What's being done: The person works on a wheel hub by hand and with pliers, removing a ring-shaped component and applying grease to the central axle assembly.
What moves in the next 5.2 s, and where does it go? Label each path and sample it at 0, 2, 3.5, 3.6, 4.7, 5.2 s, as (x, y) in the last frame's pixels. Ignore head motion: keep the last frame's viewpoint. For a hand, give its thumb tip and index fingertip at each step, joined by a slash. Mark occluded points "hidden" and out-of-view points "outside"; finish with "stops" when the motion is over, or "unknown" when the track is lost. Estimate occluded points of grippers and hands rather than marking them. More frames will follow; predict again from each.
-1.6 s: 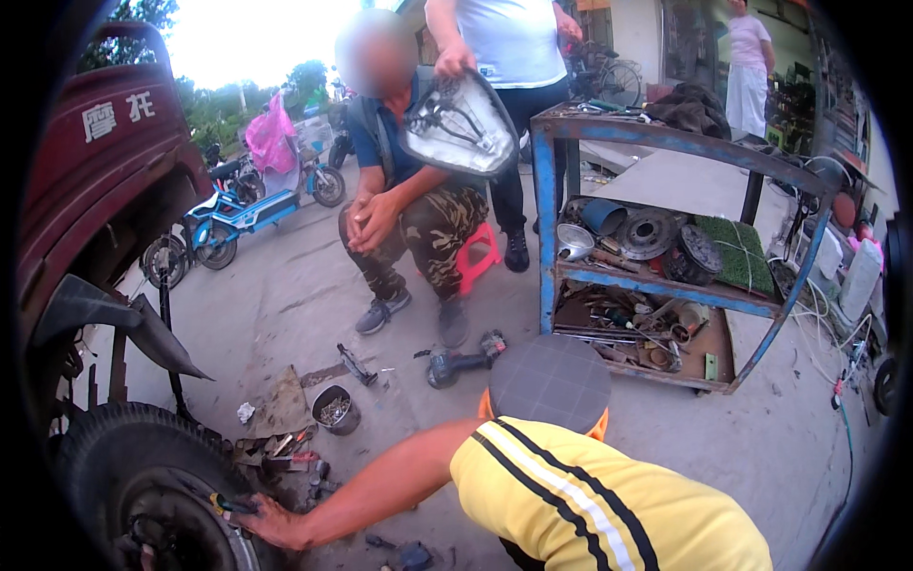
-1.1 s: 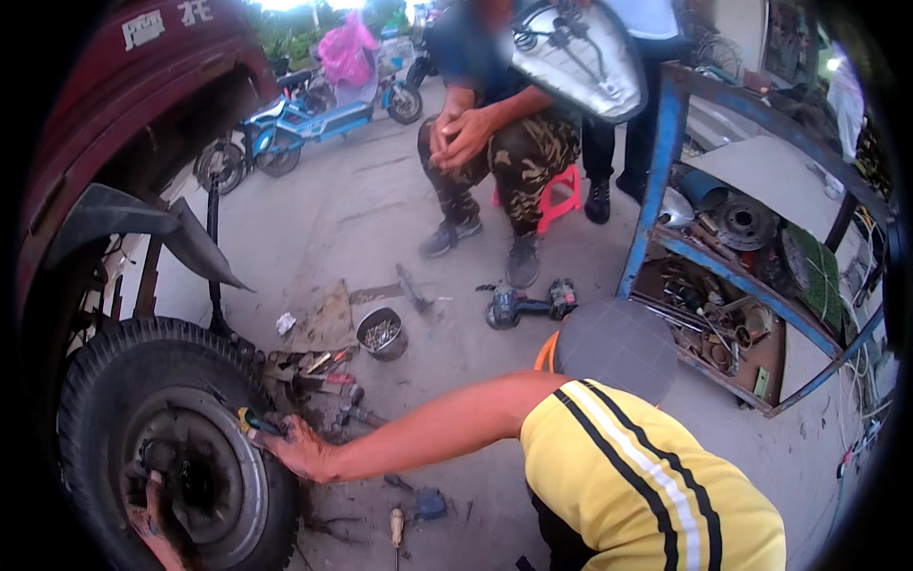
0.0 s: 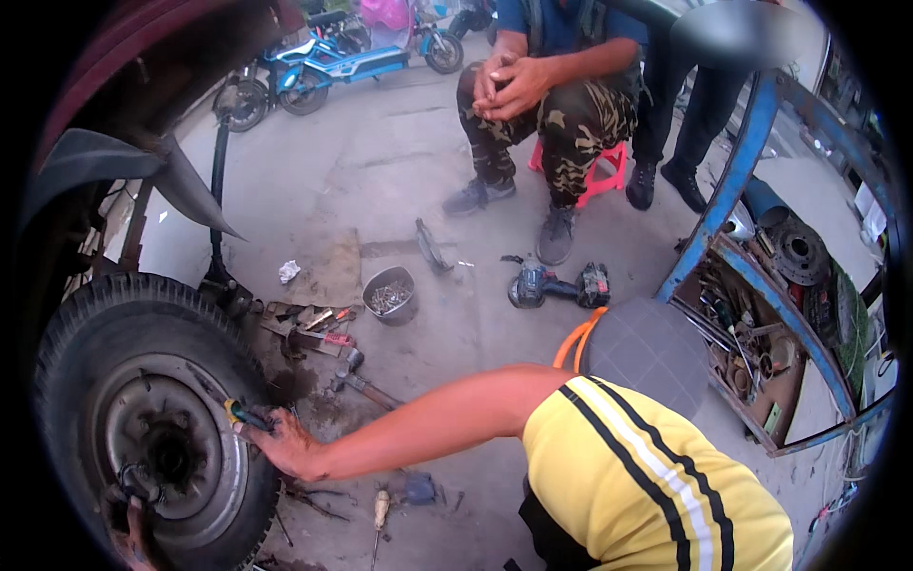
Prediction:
yellow and green needle-nose pliers: (233, 410) (264, 391) (250, 476) (251, 477) (245, 486) (251, 487)
thin black tabbed ring washer: (137, 481) hidden (176, 464) (177, 465) (180, 469) (196, 469)
left hand: (133, 494)/(128, 486) (145, 457)/(129, 431) (178, 483)/(166, 474) (179, 484)/(169, 476) (185, 489)/(176, 483) (200, 490)/(184, 481)
right hand: (237, 423)/(252, 423) (270, 389)/(288, 391) (255, 475)/(277, 484) (256, 476)/(276, 485) (248, 480)/(259, 492) (255, 482)/(268, 495)

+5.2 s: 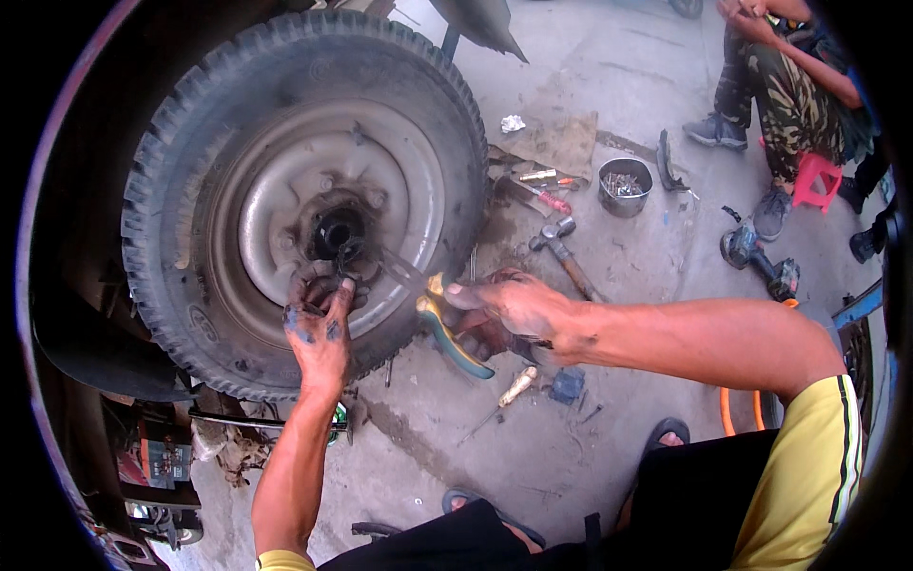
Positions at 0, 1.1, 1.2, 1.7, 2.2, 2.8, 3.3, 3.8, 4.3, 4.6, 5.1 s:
yellow and green needle-nose pliers: (432, 297) (430, 277) (429, 275) (411, 267) (427, 245) (401, 234) (360, 234) (433, 229) (417, 251) (412, 258) (399, 249)
thin black tabbed ring washer: (355, 260) (351, 287) (350, 285) (354, 294) (337, 313) (325, 311) (321, 312) (329, 260) (338, 242) (340, 242) (333, 245)
left hand: (347, 284)/(329, 269) (330, 300)/(320, 289) (330, 298)/(321, 288) (327, 306)/(319, 296) (311, 317)/(304, 304) (302, 321)/(296, 304) (297, 319)/(292, 303) (322, 277)/(314, 266) (325, 263)/(316, 259) stops
right hand: (446, 291)/(443, 314) (447, 279)/(444, 298) (448, 277)/(442, 294) (429, 281)/(436, 289) (432, 265)/(436, 243) (431, 261)/(428, 228) (402, 263)/(399, 241) (444, 244)/(472, 225) (425, 248)/(443, 255) (419, 252)/(426, 271) (405, 244)/(425, 266)

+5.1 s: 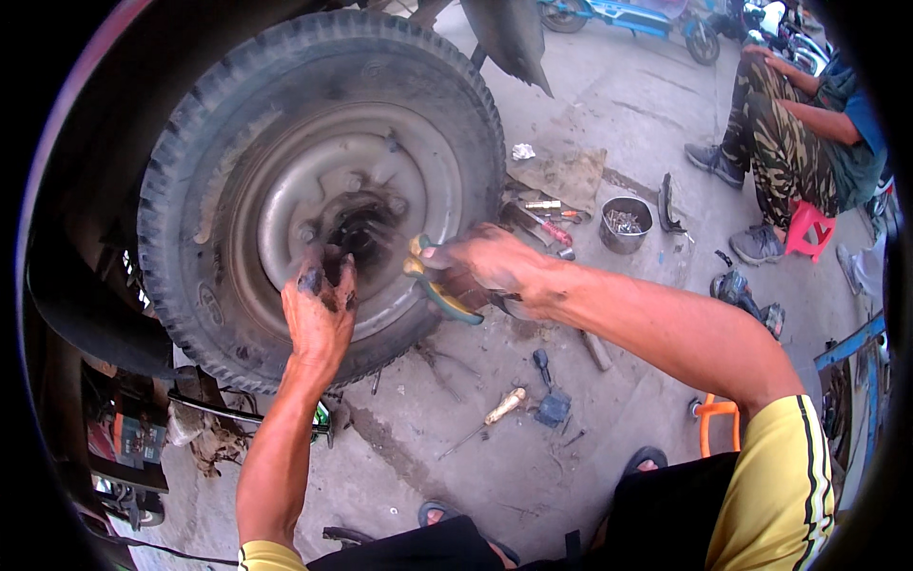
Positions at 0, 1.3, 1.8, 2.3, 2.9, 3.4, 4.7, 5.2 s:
yellow and green needle-nose pliers: (417, 258) (417, 254) (424, 249) (435, 259) (434, 261) (426, 259) (429, 259) (433, 248)
left hand: (347, 260)/(336, 253) (341, 259)/(319, 240) (344, 267)/(337, 234) (357, 262)/(336, 226) (350, 264)/(334, 227) (346, 269)/(333, 235) (341, 301)/(334, 264) (353, 298)/(346, 263)
right hand: (425, 254)/(439, 278) (432, 252)/(441, 273) (440, 255)/(446, 263) (451, 264)/(465, 265) (447, 261)/(466, 287) (449, 262)/(457, 280) (436, 267)/(455, 277) (436, 259)/(458, 278)

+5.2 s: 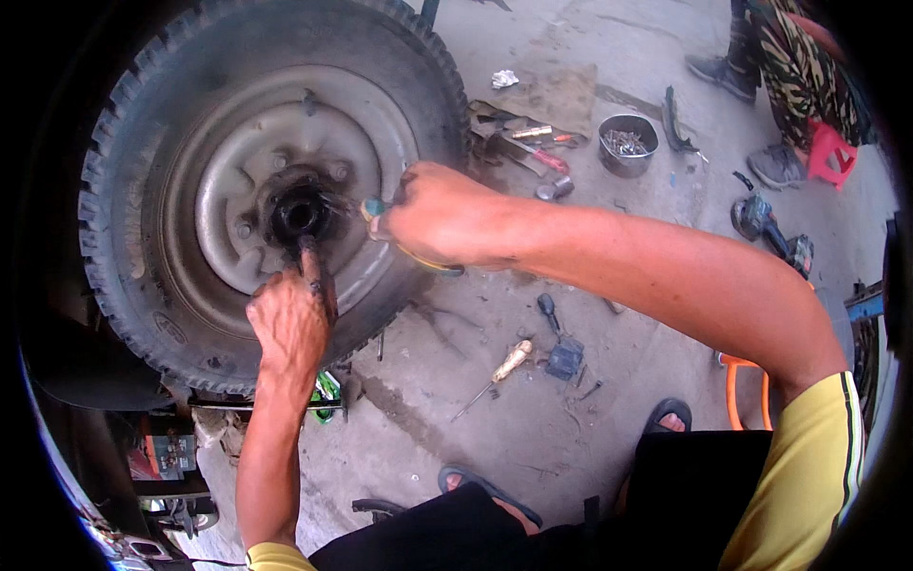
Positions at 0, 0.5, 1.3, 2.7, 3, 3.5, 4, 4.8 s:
yellow and green needle-nose pliers: (372, 214) (441, 249) (486, 336) (390, 358) (412, 348) (488, 289) (415, 251) (449, 237)
thick black ring nut: hidden hidden hidden (315, 369) (309, 322) (320, 279) (297, 265) (299, 223)
left hand: (318, 278)/(303, 244) (345, 414)/(339, 398) (339, 421)/(330, 412) (300, 395)/(296, 380) (300, 353)/(286, 337) (287, 307)/(287, 296) (286, 304)/(276, 276) (291, 245)/(276, 228)
right hand: (373, 228)/(412, 241) (480, 248)/(511, 208) (514, 342)/(536, 331) (447, 339)/(482, 334) (469, 320)/(480, 312) (465, 296)/(475, 289) (442, 293)/(457, 279) (486, 266)/(491, 248)

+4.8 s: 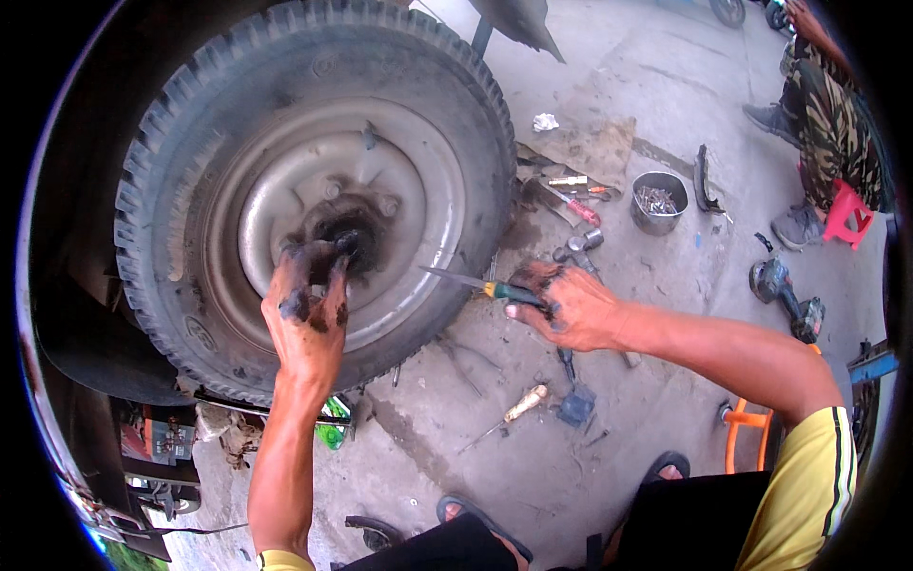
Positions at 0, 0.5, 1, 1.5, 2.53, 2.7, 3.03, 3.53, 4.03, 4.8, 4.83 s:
yellow and green needle-nose pliers: (492, 288) (603, 312) (621, 345) stops
thick black ring nut: (342, 251) (341, 245) (348, 233) (344, 232) (343, 240) (342, 243) (349, 240) (357, 239) (368, 226) (391, 219) (398, 214)
left hand: (332, 272)/(319, 252) (332, 261)/(323, 236) (340, 254)/(332, 231) (336, 243)/(325, 229) (329, 255)/(314, 242) (327, 267)/(314, 251) (325, 269)/(311, 253) (334, 254)/(320, 243) (351, 237)/(339, 221) (369, 225)/(356, 200) (371, 219)/(359, 194)
right hand: (517, 314)/(523, 296) (604, 328)/(595, 289) (371, 270)/(372, 214) (363, 274)/(363, 218) (347, 274)/(371, 211) (344, 276)/(369, 213) (348, 269)/(373, 215) (350, 266)/(381, 218) (366, 258)/(394, 220) (384, 246)/(405, 204) (387, 245)/(408, 203)

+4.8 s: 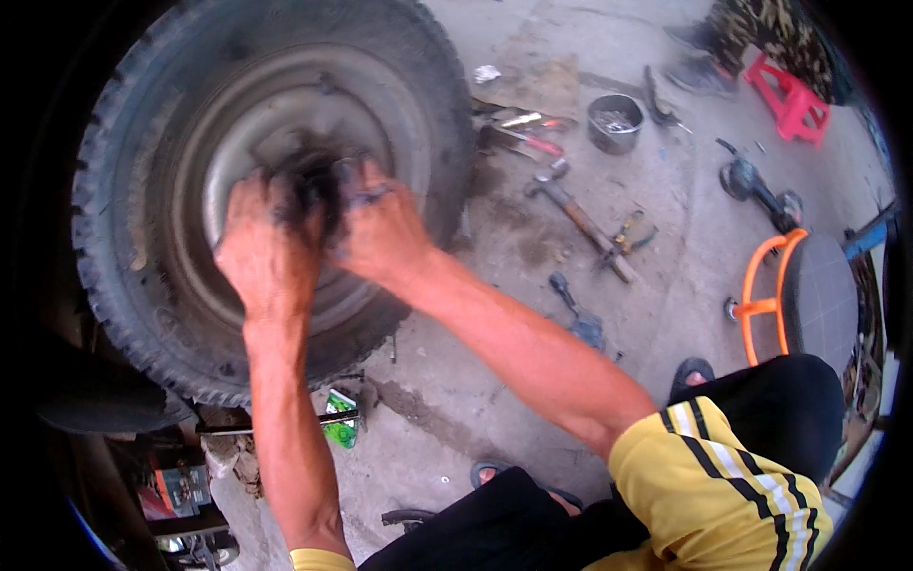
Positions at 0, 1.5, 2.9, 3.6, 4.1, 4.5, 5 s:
thick black ring nut: (320, 193) (264, 243) (272, 238) stops
left hand: (295, 206)/(278, 184) (268, 269)/(248, 269) (265, 252)/(239, 256) (271, 251)/(246, 252) (265, 250)/(242, 249) (264, 262)/(239, 259) (263, 261)/(239, 258)
right hand: (316, 226)/(327, 180) (284, 245)/(288, 214) (295, 243)/(306, 217) (282, 240)/(298, 234) (283, 243)/(292, 219) (290, 246)/(303, 220) (289, 252)/(298, 236)

